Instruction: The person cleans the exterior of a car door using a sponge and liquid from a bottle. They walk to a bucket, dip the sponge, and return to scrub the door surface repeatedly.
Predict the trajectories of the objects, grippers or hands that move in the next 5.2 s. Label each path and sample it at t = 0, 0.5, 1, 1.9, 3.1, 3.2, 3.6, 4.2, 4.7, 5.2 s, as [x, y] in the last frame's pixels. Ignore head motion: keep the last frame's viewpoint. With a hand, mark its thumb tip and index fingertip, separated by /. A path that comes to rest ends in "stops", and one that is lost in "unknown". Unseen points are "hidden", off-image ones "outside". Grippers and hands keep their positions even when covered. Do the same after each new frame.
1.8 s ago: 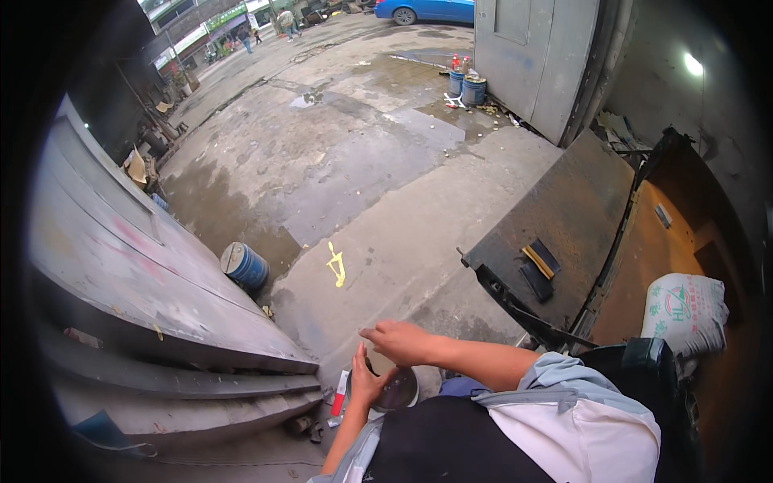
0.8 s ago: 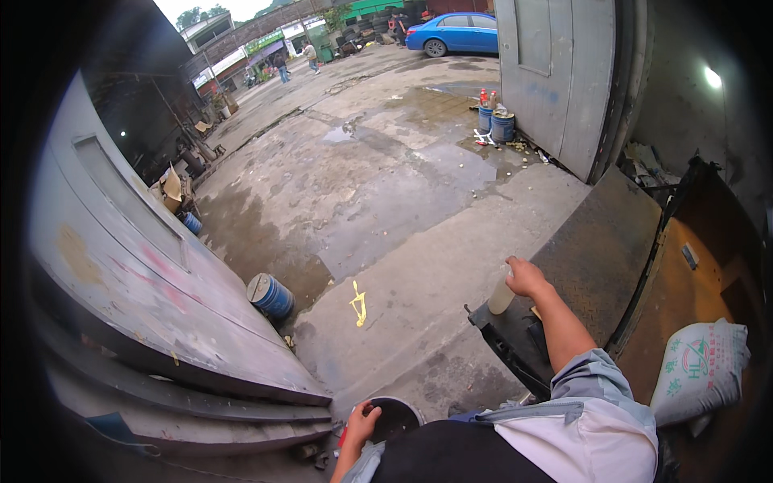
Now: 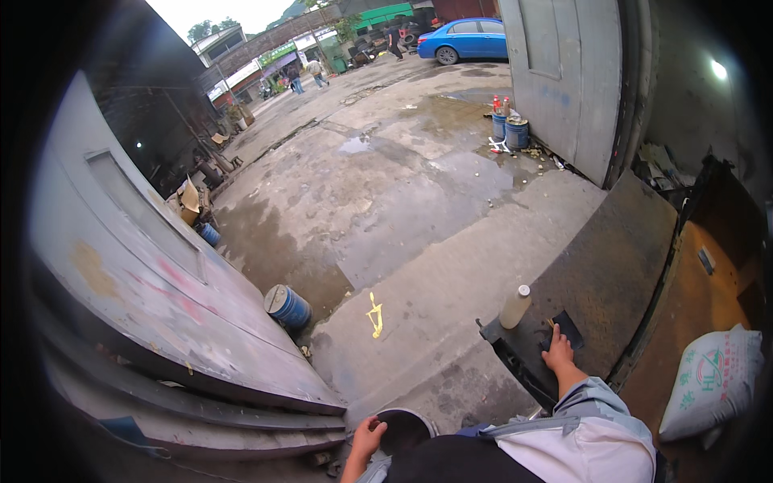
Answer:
sanding block with black sandpaper: [562, 332] [596, 277] [318, 405] [285, 429] [278, 434] [279, 438] [274, 437] [266, 444] [268, 447] [279, 457]
left hand: [385, 424]/[377, 418] [388, 417]/[381, 409] [349, 394]/[359, 373] [291, 404]/[323, 389] [302, 404]/[315, 391] [303, 406]/[315, 393] [300, 406]/[314, 391] [293, 417]/[310, 400] [297, 419]/[314, 402] [330, 421]/[329, 404]
right hand: [542, 355]/[560, 324] [585, 271]/[620, 257] [363, 405]/[365, 354] [337, 416]/[329, 375] [334, 419]/[319, 379] [336, 404]/[331, 364] [329, 426]/[314, 397] [326, 431]/[308, 405] [329, 435]/[309, 409] [345, 422]/[337, 386]

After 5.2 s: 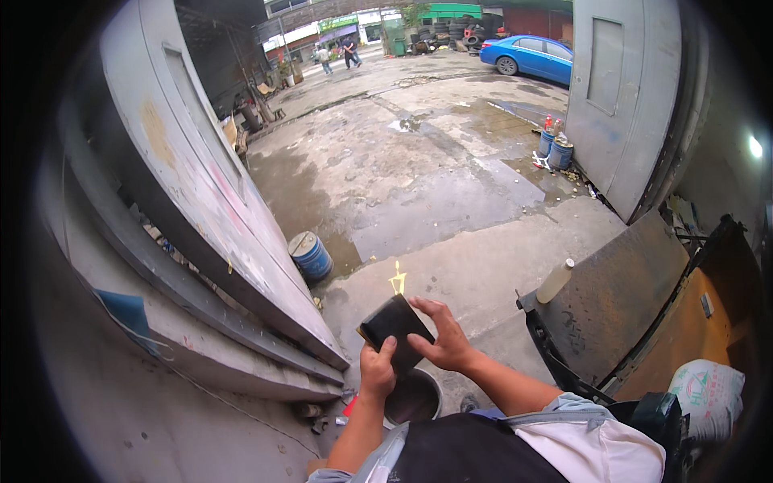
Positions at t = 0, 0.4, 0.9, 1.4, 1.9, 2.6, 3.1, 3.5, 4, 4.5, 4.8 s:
translucent plastic bottle with white cap: [554, 281] [554, 281] [554, 281] [554, 281] [536, 270] [500, 352] [541, 456] outside outside hidden hidden
sanding block with black sandpaper: [396, 331] [446, 330] [509, 316] [548, 347] [542, 407] outside outside outside outside hidden hidden
left hand: [395, 337]/[395, 320] [444, 333]/[446, 320] [498, 326]/[497, 342] [508, 286]/[512, 311] [533, 264]/[544, 268] [518, 338]/[521, 345] [541, 461]/[533, 468] outside outside unknown
right hand: [412, 339]/[420, 296] [461, 329]/[470, 302] [504, 334]/[509, 304] [538, 357]/[559, 342] [533, 417]/[549, 407] outside outside outside outside unknown

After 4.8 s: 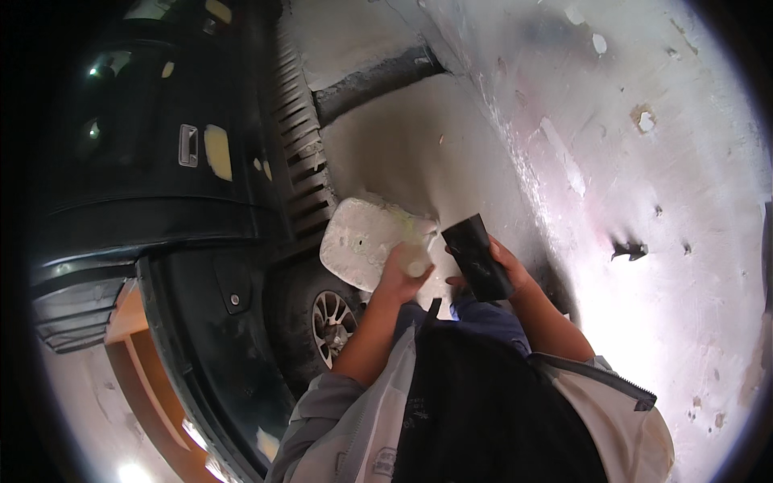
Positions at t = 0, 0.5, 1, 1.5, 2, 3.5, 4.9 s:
translucent plastic bottle with white cap: [414, 261] [376, 267] [447, 268] [504, 299] [522, 309] [403, 79] [347, 24]
sanding block with black sandpaper: [477, 258] [425, 277] [484, 305] [519, 335] [532, 349] [432, 73] [327, 18]
dusty green plastic stool: [371, 243] [374, 244] [371, 254] [417, 221] [517, 268] hidden [504, 254]
dark green truck door with chrome handle: [157, 115] [157, 115] [157, 115] [157, 115] [157, 115] [151, 145] [164, 73]
left hand: [399, 246]/[414, 245] [389, 269]/[410, 290] [337, 282]/[348, 275] [400, 249]/[409, 244] [469, 275]/[473, 279] [187, 167]/[194, 160] [270, 136]/[267, 144]
right hand: [493, 244]/[463, 232] [440, 265]/[419, 257] [498, 300]/[484, 288] [531, 335]/[523, 322] [544, 348]/[535, 332] [433, 56]/[428, 74] [321, 16]/[322, 23]

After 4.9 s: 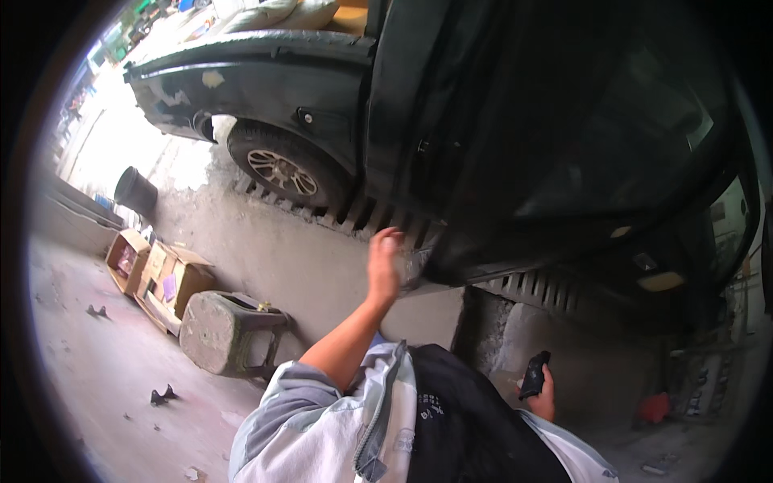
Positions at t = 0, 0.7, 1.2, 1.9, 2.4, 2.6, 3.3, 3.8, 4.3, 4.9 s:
translucent plastic bottle with white cap: [507, 386] [500, 385] [506, 394] [510, 393] [514, 392] [514, 394] [512, 389] [504, 376] [492, 376] [468, 371]
sanding block with black sandpaper: [534, 376] [534, 380] [532, 392] [537, 384] [538, 387] [537, 388] [535, 383] [530, 373] [521, 374] [500, 378]
dark green truck door with chrome handle: [562, 169] [555, 175] [551, 184] [537, 172] [542, 176] [541, 175] [541, 186] [537, 177] [533, 143] [532, 130]
left hand: [386, 239]/[395, 231] [425, 232]/[433, 230] [416, 234]/[420, 236] [420, 266]/[413, 232] [423, 285]/[420, 237] [417, 287]/[420, 240] [411, 285]/[423, 245] [407, 276]/[421, 240] [406, 245]/[421, 213] [408, 198]/[395, 191]
right hand: [539, 372]/[534, 368] [548, 367]/[533, 370] [546, 382]/[532, 385] [551, 372]/[536, 378] [550, 375]/[536, 383] [548, 376]/[533, 387] [545, 372]/[533, 378] [541, 360]/[528, 367] [533, 362]/[520, 368] [513, 368]/[503, 371]

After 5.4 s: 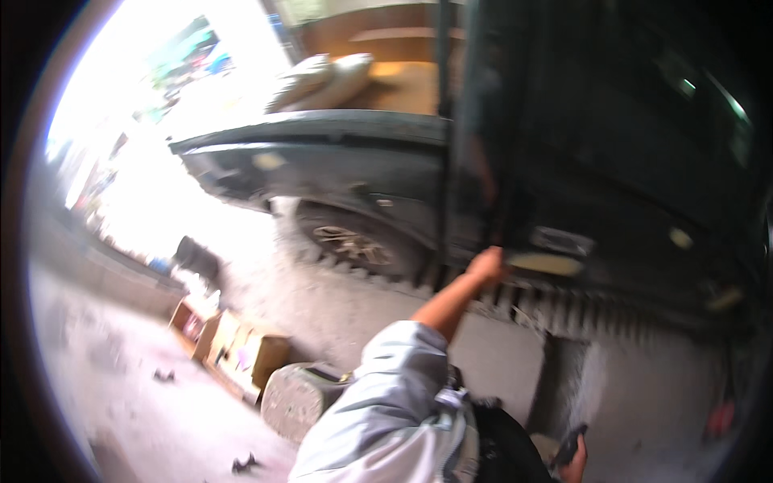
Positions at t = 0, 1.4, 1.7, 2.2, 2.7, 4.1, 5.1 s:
translucent plastic bottle with white cap: [545, 448] [541, 357] [536, 336] [594, 228] [625, 217] [665, 198] [643, 234]
sanding block with black sandpaper: [569, 447] [567, 368] [576, 376] [570, 354] [529, 267] [585, 259] [532, 253]
left hand: [506, 269]/[493, 259] [525, 335]/[542, 366] [536, 326]/[554, 341] [593, 257]/[598, 227] [603, 236]/[637, 218] [683, 210]/[685, 195] [653, 250]/[662, 228]
right hand: [577, 436]/[569, 434] [569, 358]/[569, 345] [582, 370]/[579, 348] [587, 351]/[577, 344] [520, 258]/[537, 274] [571, 251]/[584, 271] [525, 242]/[546, 263]

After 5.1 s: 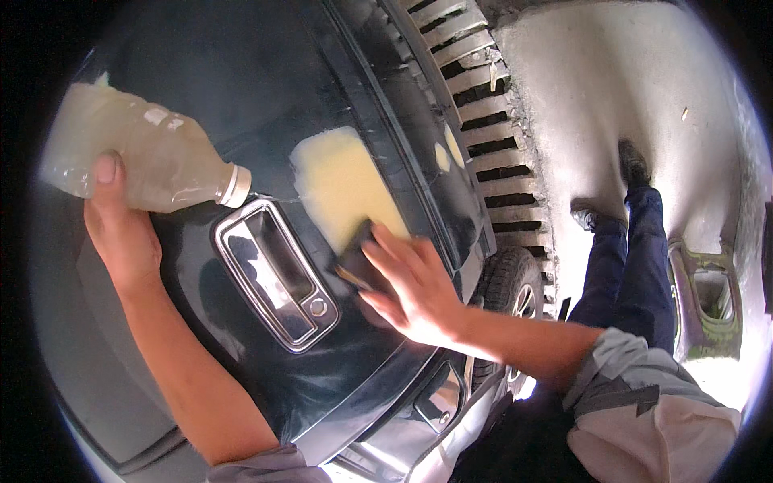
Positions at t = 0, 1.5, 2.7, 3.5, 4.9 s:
translucent plastic bottle with white cap: [143, 155] [166, 126] [183, 107] [155, 169] [187, 154]
sanding block with black sandpaper: [362, 261] [307, 169] [368, 239] [386, 282] [340, 197]
left hand: [107, 156]/[119, 140] [148, 127]/[153, 115] [204, 108]/[202, 91] [212, 176]/[194, 165] [179, 153]/[168, 143]
right hand: [358, 277]/[356, 224] [321, 197]/[319, 136] [369, 259]/[359, 210] [388, 296]/[379, 255] [342, 231]/[332, 186]

